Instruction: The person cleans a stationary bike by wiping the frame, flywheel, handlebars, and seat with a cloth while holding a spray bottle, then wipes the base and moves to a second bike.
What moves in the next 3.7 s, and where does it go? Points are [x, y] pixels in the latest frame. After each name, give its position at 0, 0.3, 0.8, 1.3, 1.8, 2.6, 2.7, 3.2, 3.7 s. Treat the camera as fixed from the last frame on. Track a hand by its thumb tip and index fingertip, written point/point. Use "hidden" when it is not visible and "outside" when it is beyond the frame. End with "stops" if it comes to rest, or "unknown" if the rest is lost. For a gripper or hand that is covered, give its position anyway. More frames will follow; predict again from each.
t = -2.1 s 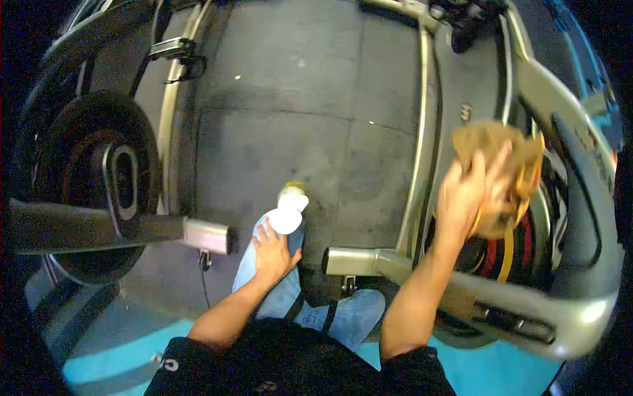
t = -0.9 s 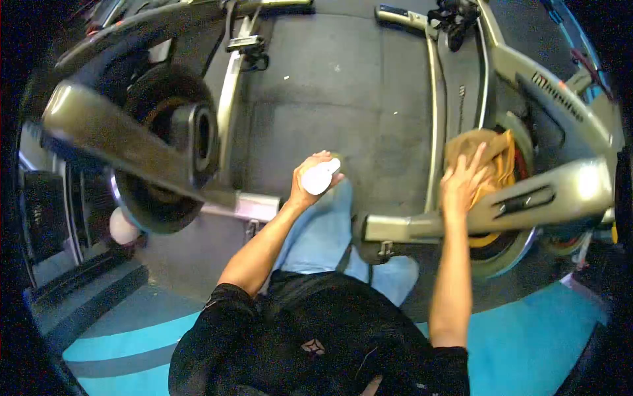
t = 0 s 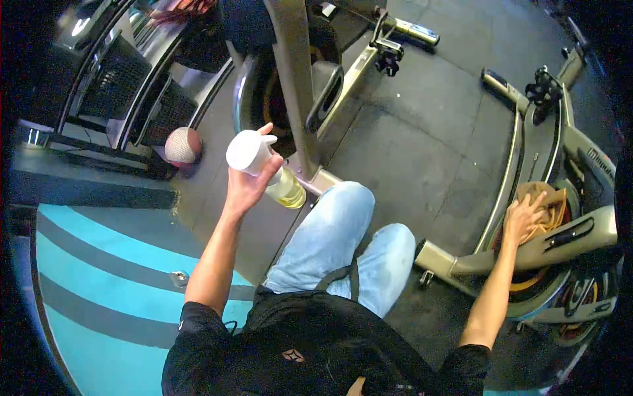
spray bottle with white head and yellow liquid: [267, 169] [259, 128] [255, 97] [242, 99] [284, 221] [296, 223] stops
brown cloth with orange trim: [539, 208] [540, 209] [541, 213] [477, 168] [238, 41] [253, 19] [240, 31] [300, 80] [289, 67]
left hand: [280, 159]/[266, 129] [273, 118]/[262, 91] [269, 78]/[260, 60] [255, 90]/[243, 70] [298, 226]/[293, 203] [308, 230]/[307, 211] stops
right hand: [520, 203]/[531, 194] [520, 205]/[530, 198] [532, 204]/[540, 201] [517, 202]/[516, 169] [215, 29]/[198, 6] outside [203, 3]/outside [286, 100]/[284, 79] [282, 74]/[299, 38]

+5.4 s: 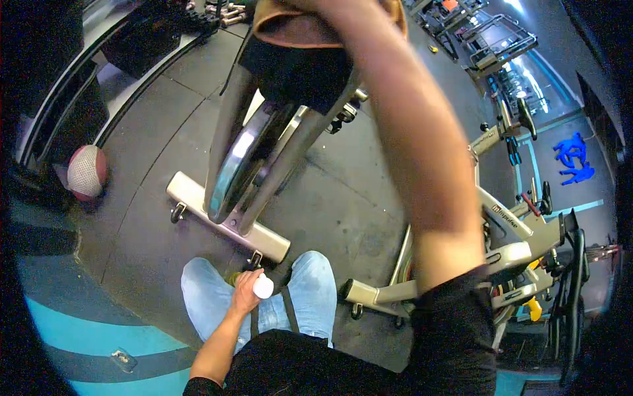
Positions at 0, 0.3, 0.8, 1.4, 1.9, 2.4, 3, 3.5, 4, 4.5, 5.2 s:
spray bottle with white head and yellow liquid: hidden [253, 283] [253, 284] [253, 286] [254, 287] [257, 288] [257, 290] [257, 288] [257, 289] [257, 290] [260, 294]
brown cloth with orange trim: hidden [348, 59] outside [301, 72] [339, 149] [300, 142] [287, 188] [307, 133] [305, 133] [307, 157] [270, 185]

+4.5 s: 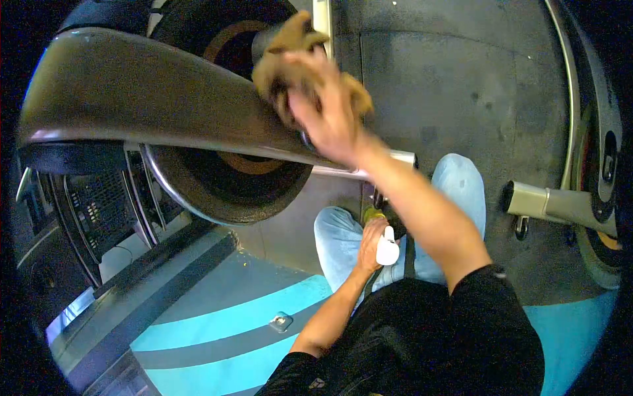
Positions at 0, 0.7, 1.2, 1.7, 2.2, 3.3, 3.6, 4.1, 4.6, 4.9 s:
spray bottle with white head and yellow liquid: [383, 239] [386, 244] [382, 238] [378, 238] [376, 238] [343, 205] [348, 230] stops
brown cloth with orange trim: [305, 79] [332, 115] [227, 129] [265, 136] [362, 165] [379, 195] [331, 190] [333, 167] [324, 167] [347, 169]
left hand: [396, 242]/[386, 223] [397, 241]/[390, 221] [394, 241]/[385, 221] [392, 244]/[379, 225] [390, 244]/[376, 227] [350, 205]/[339, 199] [357, 231]/[336, 220] stops
right hand: [287, 112]/[282, 85] [332, 85]/[318, 89] [211, 149]/[216, 84] [261, 157]/[241, 145] [365, 180]/[355, 169] [396, 209]/[400, 189] [350, 202]/[326, 192] [328, 175]/[316, 163] [315, 188]/[312, 173] [354, 185]/[339, 180]

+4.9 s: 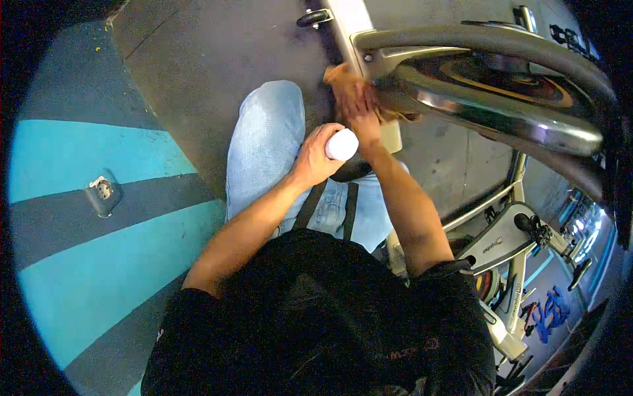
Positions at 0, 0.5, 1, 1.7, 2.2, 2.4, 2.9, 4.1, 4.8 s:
spray bottle with white head and yellow liquid: [337, 147] [340, 147] [336, 142] [350, 148] [351, 160] [356, 171] [350, 171] [356, 170] [277, 56]
brown cloth with orange trim: [366, 94] [416, 149] [368, 98] [385, 125] [455, 189] [415, 128] [379, 153] stops
left hand: [346, 153]/[342, 129] [345, 157]/[344, 132] [342, 152]/[341, 128] [353, 159]/[362, 139] [350, 169]/[360, 152] [354, 178]/[373, 158] [348, 181]/[367, 158] [367, 170]/[378, 151] [314, 54]/[324, 39]
right hand: [347, 105]/[345, 88] [405, 157]/[411, 146] [357, 99]/[365, 79] [385, 138]/[389, 128] [456, 189]/[459, 185] [398, 140]/[414, 127] [371, 163]/[374, 150] [380, 159]/[381, 145] [394, 168]/[413, 155]

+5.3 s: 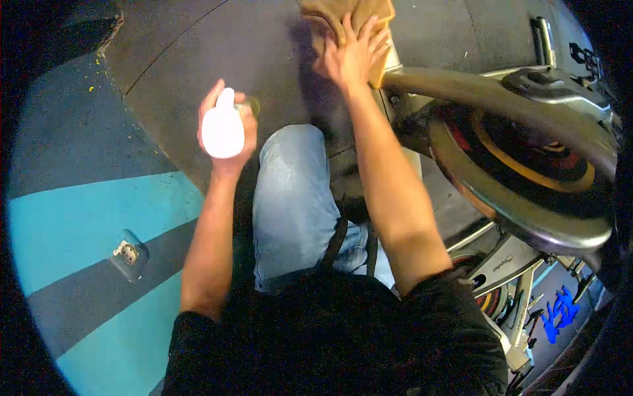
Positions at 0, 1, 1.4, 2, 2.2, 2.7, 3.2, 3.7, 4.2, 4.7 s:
spray bottle with white head and yellow liquid: [230, 121] [229, 137] [231, 136] [234, 138] [234, 142] [237, 137] [232, 144] [233, 150] [231, 152] [235, 141]
brown cloth with orange trim: [348, 32] [382, 25] [373, 67] [305, 107] [440, 27] [376, 73] [405, 200] [443, 71] [425, 64] hidden
left hand: [246, 106]/[222, 83] [242, 124]/[215, 101] [245, 119]/[224, 98] [243, 120]/[223, 99] [247, 122]/[223, 99] [249, 119]/[223, 96] [244, 123]/[221, 104] [241, 124]/[216, 107] [240, 124]/[215, 108] [245, 122]/[225, 105]
right hand: [332, 41]/[356, 11] [361, 22]/[383, 7] [360, 86]/[368, 64] [324, 99]/[329, 78] [421, 40]/[440, 26] [373, 116]/[375, 94] [413, 230]/[413, 221] [436, 102]/[426, 55] [413, 88]/[410, 49] unknown

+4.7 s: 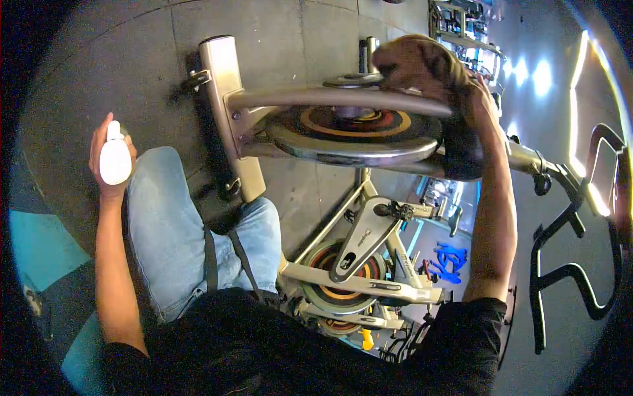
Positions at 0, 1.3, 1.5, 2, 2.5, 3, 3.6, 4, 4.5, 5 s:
spray bottle with white head and yellow liquid: [117, 154] [107, 141] [107, 138] [126, 145] [222, 291] outside hidden hidden hidden hidden
brown cloth with orange trim: [420, 69] [499, 194] [496, 164] [530, 179] [509, 229] [553, 282] [546, 293] [549, 290] [536, 324] [561, 365]
left hand: [125, 136]/[113, 117] [120, 129]/[110, 107] [119, 127]/[109, 106] [134, 121]/[122, 95] [226, 281]/[207, 274] [464, 377]/[505, 376] [569, 357]/[582, 332] unknown
right hand: [458, 93]/[455, 79] [484, 174]/[491, 170] [481, 147]/[499, 162] [553, 180]/[559, 185] [496, 253]/[499, 237] [542, 296]/[549, 292] [540, 313]/[538, 304] [549, 300]/[546, 296] [543, 335]/[535, 325] unknown

